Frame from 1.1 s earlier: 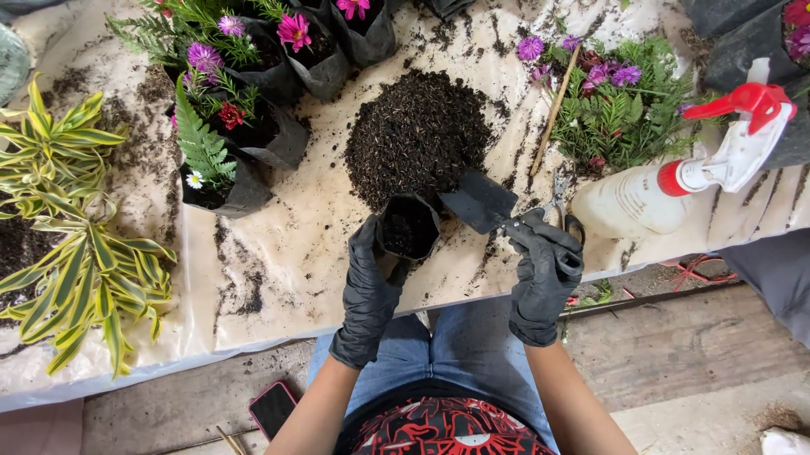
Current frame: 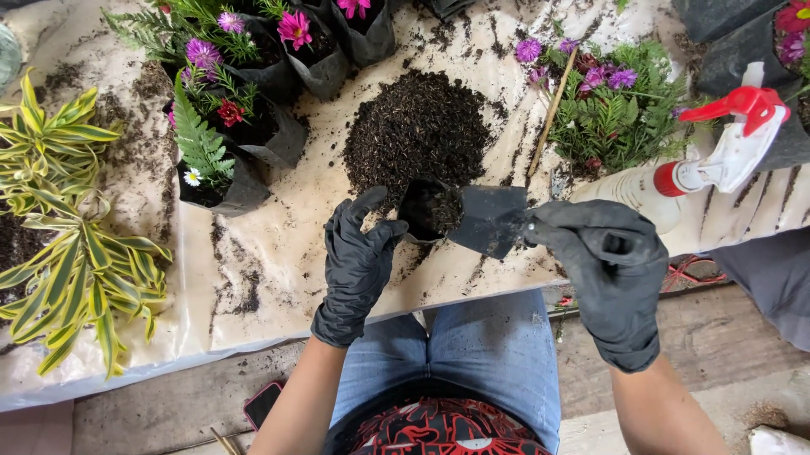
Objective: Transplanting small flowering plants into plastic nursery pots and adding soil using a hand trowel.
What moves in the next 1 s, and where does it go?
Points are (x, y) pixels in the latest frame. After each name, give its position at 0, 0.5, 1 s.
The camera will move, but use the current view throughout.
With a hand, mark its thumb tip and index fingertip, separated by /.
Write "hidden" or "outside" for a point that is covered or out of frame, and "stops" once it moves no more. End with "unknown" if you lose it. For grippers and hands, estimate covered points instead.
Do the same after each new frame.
black hand trowel: (510, 225) (477, 223) (479, 230)
left hand: (403, 226)/(391, 204) (410, 225)/(407, 210) (406, 223)/(407, 218)
right hand: (548, 230)/(550, 228) (486, 231)/(490, 226) (496, 243)/(517, 253)

